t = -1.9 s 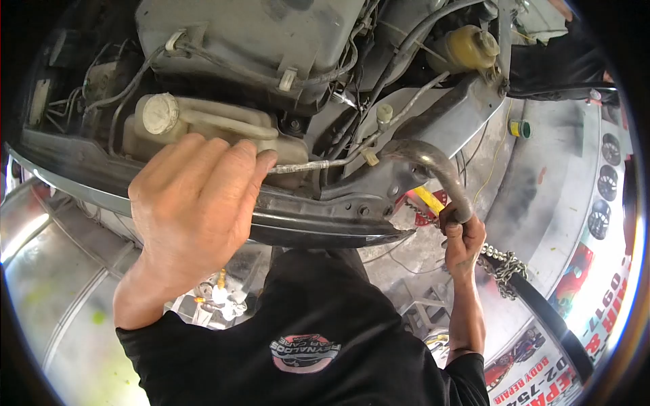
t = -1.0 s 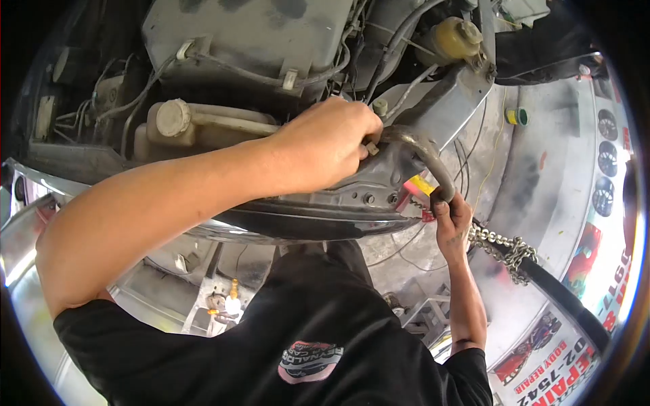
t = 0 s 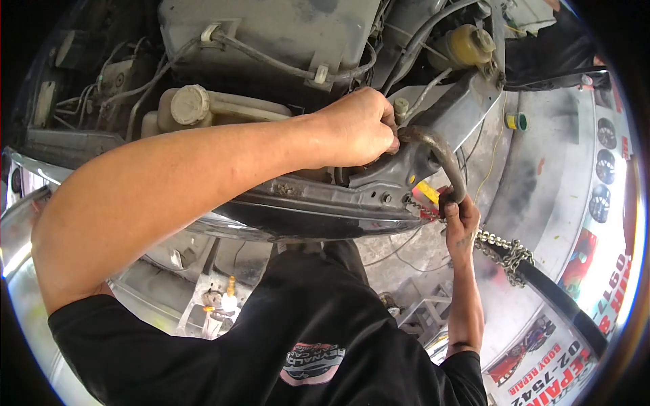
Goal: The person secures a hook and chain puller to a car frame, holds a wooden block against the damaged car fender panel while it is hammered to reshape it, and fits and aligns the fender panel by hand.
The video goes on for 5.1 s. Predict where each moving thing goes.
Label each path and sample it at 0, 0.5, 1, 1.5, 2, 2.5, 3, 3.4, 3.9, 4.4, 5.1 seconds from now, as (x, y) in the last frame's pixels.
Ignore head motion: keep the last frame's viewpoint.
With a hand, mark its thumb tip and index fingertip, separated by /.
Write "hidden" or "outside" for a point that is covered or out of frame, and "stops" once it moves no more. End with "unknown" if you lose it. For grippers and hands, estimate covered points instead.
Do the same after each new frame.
small beige plastic clip: (392, 148) (392, 147) (362, 228) hidden hidden hidden hidden hidden hidden hidden hidden
left hand: (396, 142)/(390, 141) (381, 134)/(382, 132) (359, 219)/(362, 180) (287, 298)/(290, 296) (278, 324)/(280, 321) (251, 328)/(252, 323) (247, 297)/(249, 289) (309, 301)/(311, 295) (395, 286)/(395, 282) (431, 277)/(429, 275) (482, 286)/(482, 282)
right hand: (449, 198)/(443, 197) (441, 193)/(442, 190) (456, 205)/(469, 182) (381, 238)/(404, 212) (398, 207)/(419, 174) (404, 223)/(407, 203) (362, 287)/(388, 289) (396, 320)/(398, 314) (421, 326)/(423, 322) (443, 341)/(442, 342) (472, 298)/(470, 298)

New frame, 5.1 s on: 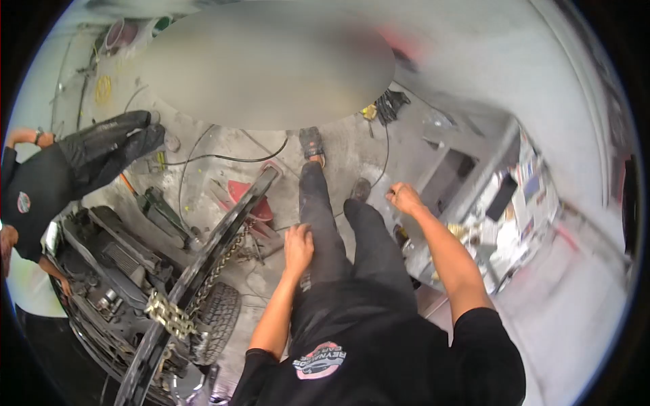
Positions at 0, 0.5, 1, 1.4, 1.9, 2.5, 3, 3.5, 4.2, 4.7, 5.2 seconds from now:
forked metal clip remover tool: hidden (344, 62) (343, 64) (321, 132) (277, 317) (215, 381) (162, 387) (159, 384) stops
left hand: (309, 230)/(307, 222) (332, 138)/(330, 132) (324, 124)/(323, 121) (306, 154)/(310, 154) (274, 296)/(282, 291) (215, 383)/(212, 377) (164, 387)/(160, 384) (161, 380)/(159, 377) stops
right hand: (390, 191)/(391, 189) (356, 91)/(358, 90) (356, 67)/(360, 70) (344, 146)/(347, 146) (287, 306)/(286, 302) (214, 375)/(212, 375) (159, 391)/(157, 389) (156, 387)/(156, 387) stops

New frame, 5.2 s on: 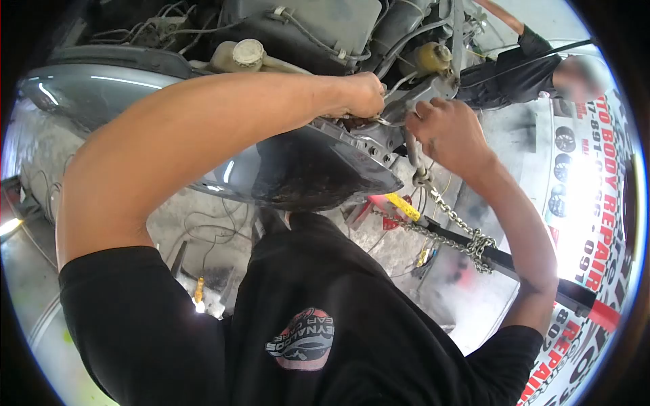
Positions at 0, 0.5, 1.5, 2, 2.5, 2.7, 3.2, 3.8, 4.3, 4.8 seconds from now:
forked metal clip remover tool: (396, 124) (391, 98) hidden hidden (392, 99) (394, 111) (396, 123) (393, 107) (394, 121) (405, 122)
right hand: (425, 130)/(422, 123) (423, 108)/(420, 108) (406, 106)/(410, 106) (408, 105)/(412, 105) (410, 116)/(412, 119) (414, 120)/(417, 121) (422, 126)/(420, 121) (414, 115)/(416, 114) (416, 128)/(418, 124) (432, 125)/(435, 125)

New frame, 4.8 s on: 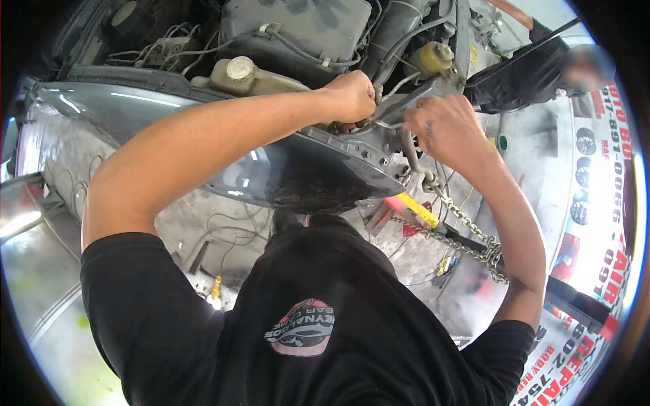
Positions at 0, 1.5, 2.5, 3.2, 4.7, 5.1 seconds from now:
forked metal clip remover tool: (394, 125) (369, 119) (386, 129) (408, 185) hidden hidden
right hand: (422, 126)/(426, 126) (397, 123)/(396, 120) (409, 141)/(409, 131) (407, 193)/(407, 189) (367, 136)/(356, 128) (369, 142)/(359, 132)

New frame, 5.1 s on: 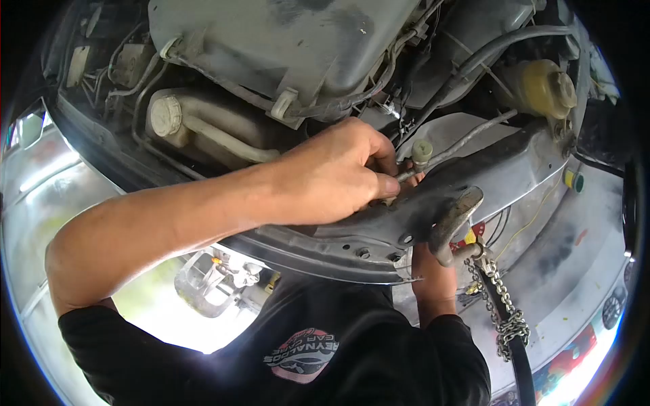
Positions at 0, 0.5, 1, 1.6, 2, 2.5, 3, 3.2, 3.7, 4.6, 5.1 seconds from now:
forked metal clip remover tool: hidden (466, 218) (425, 324) (406, 279) (460, 287) (426, 255) (386, 220) (382, 233) (381, 236) (413, 260) outside
small beige plastic clip: (390, 198) (394, 193) (392, 194) (389, 195) (389, 197) hidden hidden hidden hidden hidden outside
left hand: (392, 187)/(386, 192) (399, 182)/(388, 182) (400, 186)/(406, 170) (379, 202)/(401, 188) (378, 201)/(396, 188) (383, 185)/(385, 186) (375, 192)/(377, 191) (371, 190)/(378, 183) (376, 200)/(379, 188) (380, 183)/(396, 175) outside
right hand: (412, 185)/(406, 161) (419, 232)/(420, 209) (419, 338)/(425, 317) (415, 310)/(420, 290) (433, 316)/(434, 289) (388, 266)/(393, 279) (400, 256)/(402, 251) (406, 274)/(406, 250) (407, 267)/(405, 245) (458, 317)/(451, 280) outside

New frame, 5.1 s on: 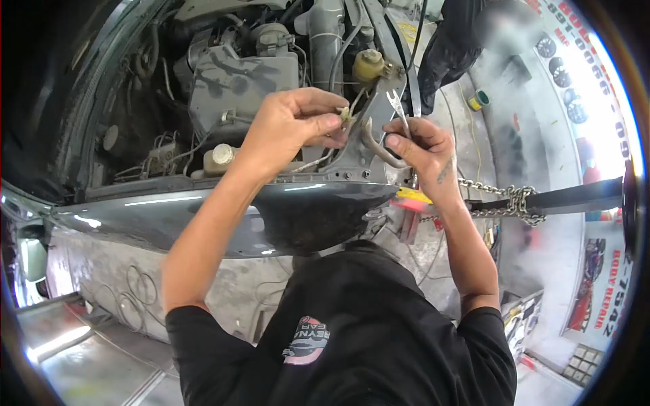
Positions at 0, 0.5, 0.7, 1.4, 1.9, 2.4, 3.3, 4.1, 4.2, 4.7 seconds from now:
forked metal clip remover tool: (400, 114) (408, 135) (413, 154) (362, 147) (329, 146) (361, 128) (411, 167) (412, 152) stops
small beige plastic clip: (345, 116) (370, 146) (380, 157) (346, 165) (322, 161) (198, 158) (245, 87) hidden hidden hidden
left hand: (339, 116)/(345, 105) (365, 153)/(366, 132) (372, 163)/(372, 143) (340, 166)/(341, 161) (316, 170)/(323, 160) (197, 161)/(198, 146) (244, 89)/(245, 77) (253, 89)/(248, 76) stops
right hand: (391, 137)/(388, 129) (383, 153)/(386, 140) (387, 157)/(391, 148) (350, 161)/(353, 153) (326, 159)/(330, 156) (359, 149)/(359, 138) (399, 169)/(404, 156) (391, 152)/(393, 152) stops

